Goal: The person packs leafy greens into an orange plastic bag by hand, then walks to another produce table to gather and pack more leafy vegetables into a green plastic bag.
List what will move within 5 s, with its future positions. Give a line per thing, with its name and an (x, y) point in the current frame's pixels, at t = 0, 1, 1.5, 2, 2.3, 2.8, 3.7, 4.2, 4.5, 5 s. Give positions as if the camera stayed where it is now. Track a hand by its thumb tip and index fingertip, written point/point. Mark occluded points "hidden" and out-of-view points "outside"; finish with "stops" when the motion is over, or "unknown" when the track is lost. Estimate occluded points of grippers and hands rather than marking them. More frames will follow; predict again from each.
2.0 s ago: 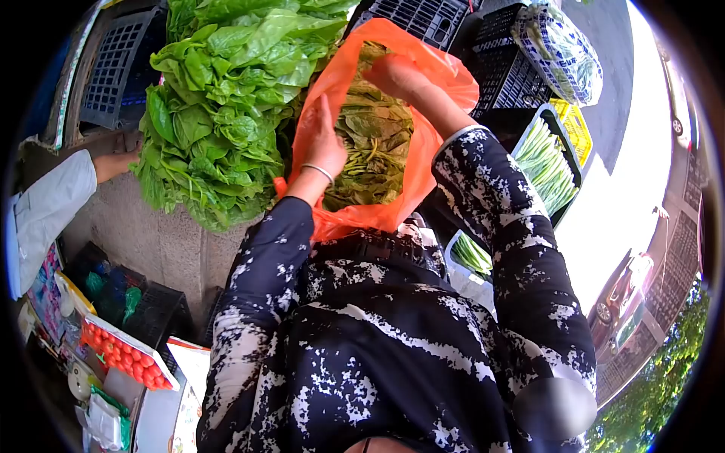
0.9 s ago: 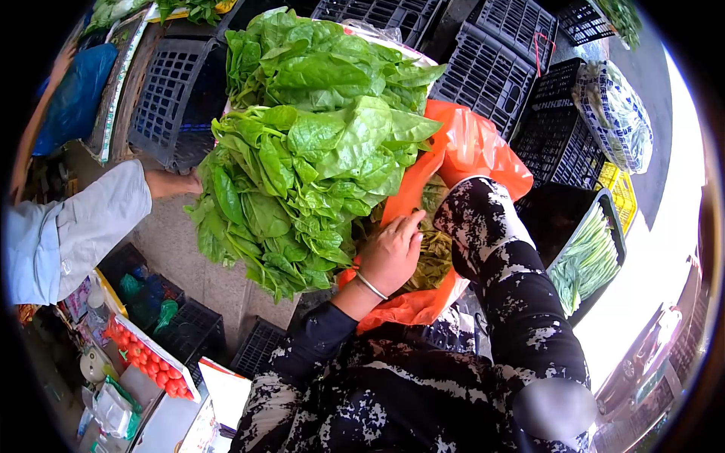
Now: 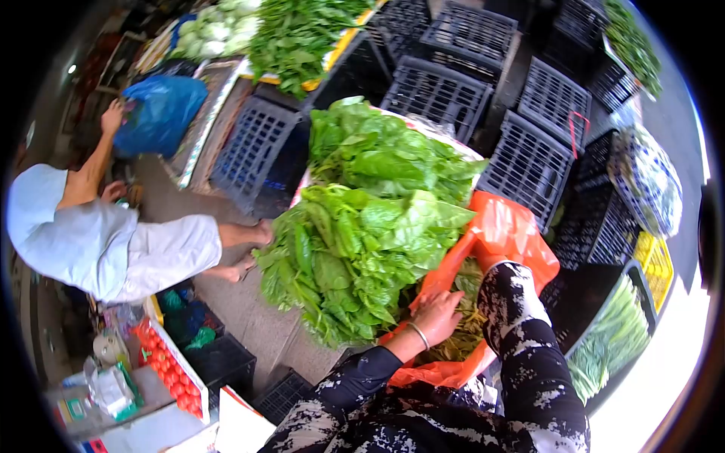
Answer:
orange plastic bag: (476, 283) (497, 281) (489, 283) (480, 294) stops
bunch of leafy greens: hidden (486, 285) (469, 313) (472, 338) (472, 359) (462, 357) (343, 237) (331, 257) (336, 251) (350, 237)
left hand: (458, 315)/(459, 293) (458, 331)/(448, 297) (467, 359)/(461, 310) (473, 393)/(479, 343) (464, 392)/(483, 341) (430, 397)/(451, 353) (298, 278)/(305, 263) (308, 312)/(316, 300) (299, 290)/(289, 283) (370, 257)/(340, 220)
right hand: (470, 246)/(468, 227) (487, 308)/(491, 286) (469, 352)/(482, 323) (476, 379)/(487, 346) (467, 355)/(492, 298) (439, 440)/(474, 348) (323, 202)/(342, 167) (326, 277)/(318, 255) (362, 302)/(367, 279) (399, 264)/(411, 235)

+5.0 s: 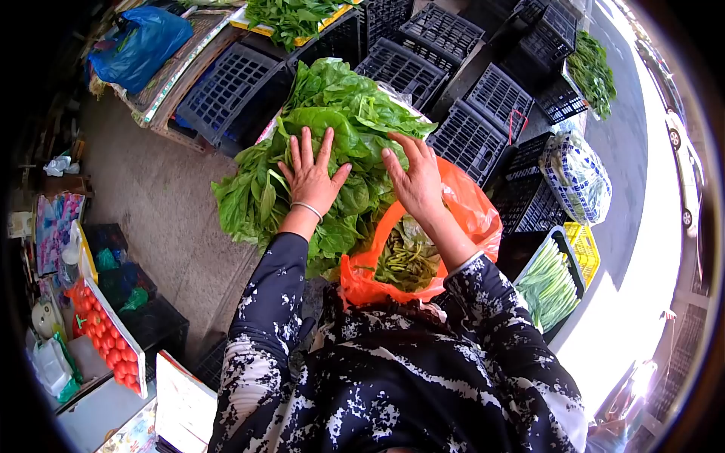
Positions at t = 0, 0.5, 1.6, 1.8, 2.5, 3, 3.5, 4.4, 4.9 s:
orange plastic bag: (419, 243) (419, 243) (419, 243) (419, 243) (420, 237) (424, 226) (426, 226) (440, 241) (432, 236)
left hand: (347, 166)/(331, 130) (349, 170)/(334, 136) (349, 177)/(331, 146) (405, 263)/(406, 245) (385, 259)/(380, 262) (383, 266)/(377, 265) (390, 273)/(385, 270) (396, 256)/(395, 218) (395, 254)/(393, 229)
right hand: (387, 152)/(395, 137) (350, 79)/(354, 78) (419, 262)/(420, 253) (416, 240)/(417, 227) (421, 194)/(426, 190) unknown

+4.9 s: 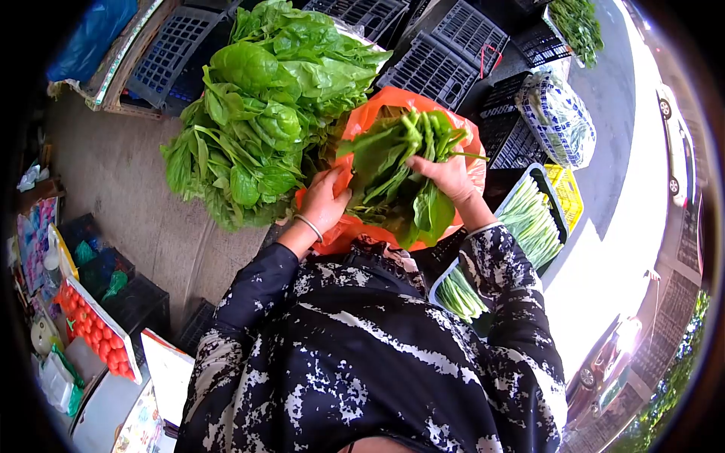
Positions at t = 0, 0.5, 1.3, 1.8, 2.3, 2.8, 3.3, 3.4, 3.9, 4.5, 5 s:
orange plastic bag: (391, 170) (381, 176) (381, 176) (381, 176) (409, 168) (400, 171) (401, 170) (402, 170) (401, 171) (397, 164) (389, 167)
bunch of leafy greens: (406, 164) (424, 14) (279, 81) stops
bunch of leafy greens: hidden hidden hidden hidden hidden hidden hidden hidden (397, 184) (379, 198) (388, 185)
left hand: (345, 191)/(341, 164) (287, 174)/(293, 153) (170, 162)/(173, 157) (246, 174)/(252, 162) (369, 193)/(376, 178) (351, 184)/(355, 155) (355, 183)/(357, 147) (354, 184)/(355, 149) (346, 197)/(349, 171) (349, 208)/(348, 184) (355, 216)/(354, 191)
right hand: (410, 161)/(415, 138) outside (248, 55)/(220, 42) (307, 25)/(299, 38) (379, 165)/(382, 135) (374, 188)/(372, 150) (382, 203)/(375, 158) (383, 202)/(377, 160) (398, 193)/(393, 164) (373, 197)/(369, 165) (380, 193)/(380, 163)

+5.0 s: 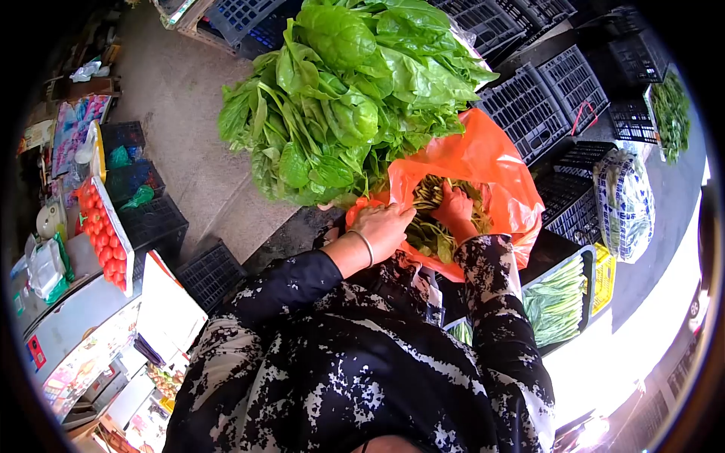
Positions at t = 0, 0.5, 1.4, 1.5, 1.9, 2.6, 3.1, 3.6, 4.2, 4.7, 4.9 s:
bunch of leafy greens: (444, 210) (477, 230) (344, 74) (335, 72) (332, 69) (351, 60) (339, 72) (348, 77) (341, 79) stops
left hand: (401, 237)/(410, 210) (411, 256)/(416, 211) (276, 106)/(277, 96) (271, 108)/(220, 100) (312, 98)/(264, 68) (311, 95)/(262, 66) (267, 98)/(245, 79) (302, 80)/(279, 70) (254, 98)/(241, 99) (252, 173)/(249, 163) (371, 244)/(373, 211)
right hand: (433, 214)/(445, 184) (467, 255)/(496, 213) (336, 6)/outside outside (337, 61)/(337, 11) (374, 38)/outside (340, 12)/(345, 7) (348, 46)/(325, 32) outside (453, 170)/(447, 178) (450, 218)/(459, 214)

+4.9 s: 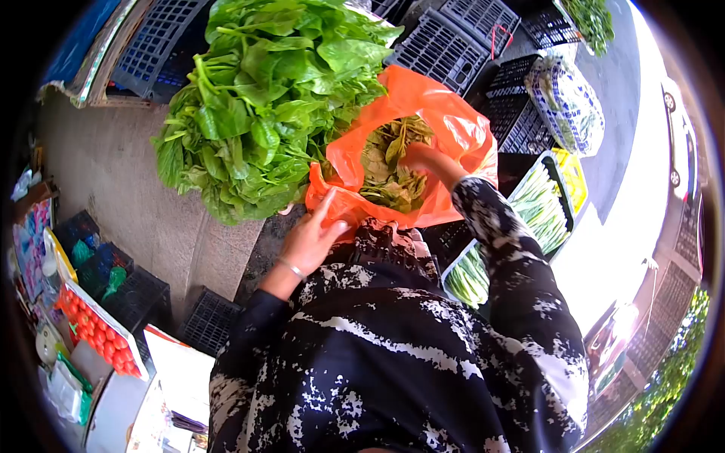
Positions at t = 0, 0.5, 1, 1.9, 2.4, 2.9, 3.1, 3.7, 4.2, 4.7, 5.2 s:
orange plastic bag: (406, 153) (384, 160) (381, 168) (374, 171) (385, 167) (401, 156) (401, 175) stops
bunch of leafy greens: hidden hidden hidden hidden hidden (421, 174) (419, 177) (395, 199) (406, 203) (298, 256) (145, 247)
left hand: (340, 225)/(330, 194) (323, 222)/(314, 207) (323, 258)/(317, 234) (314, 272)/(322, 250) (332, 277)/(340, 277) (328, 251)/(319, 227) (343, 243)/(297, 200) (371, 168)/(369, 131) (409, 199)/(390, 138) (369, 261)/(277, 128) (120, 255)/(113, 220)
right hand: (404, 174)/(411, 168) (384, 137)/(387, 117) (359, 196)/(357, 150) (335, 220)/(334, 201) (343, 208)/(348, 192) (417, 193)/(416, 167) (412, 197)/(412, 165) (394, 213)/(391, 157) (403, 155)/(403, 131) (382, 419)/(232, 73) (118, 287)/(102, 220)

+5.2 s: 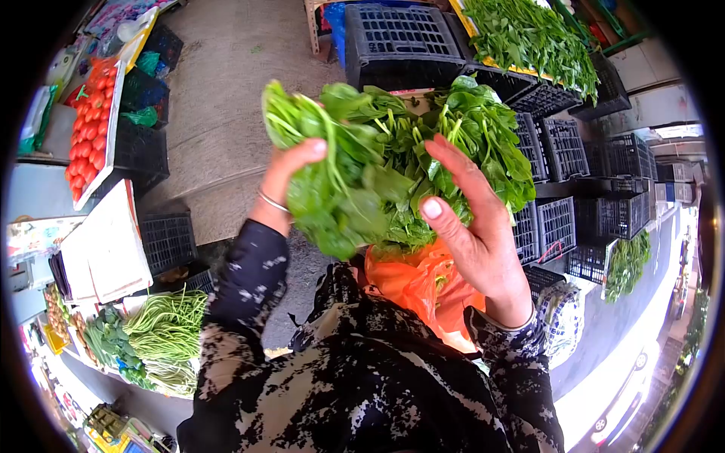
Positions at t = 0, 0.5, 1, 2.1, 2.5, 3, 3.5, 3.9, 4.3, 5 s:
orange plastic bag: (428, 289) (428, 289) (428, 289) (459, 283) (462, 280) (467, 280) (469, 272) (480, 281) (493, 278) (463, 283)
bunch of leafy greens: (334, 170) (367, 115) (371, 114) hidden hidden hidden hidden hidden hidden hidden
bunch of leafy greens: hidden hidden hidden hidden hidden hidden hidden (456, 266) (505, 293) (470, 168)
left hand: (320, 145)/(323, 113) (392, 117)/(378, 86) (391, 111)/(386, 93) (435, 276)/(459, 259) (432, 303)/(449, 303) (429, 295)/(446, 295) (430, 285)/(449, 287) (438, 297)/(461, 299) (460, 300)/(482, 269) (481, 151)/(442, 115)
right hand: (425, 208)/(437, 153) (473, 214)/(483, 191) (490, 216)/(496, 200) (435, 284)/(441, 270) (401, 271)/(416, 244) (424, 252)/(434, 240) (420, 243)/(430, 232) (451, 270)/(465, 262) (510, 300)/(523, 295) (453, 119)/(481, 107)

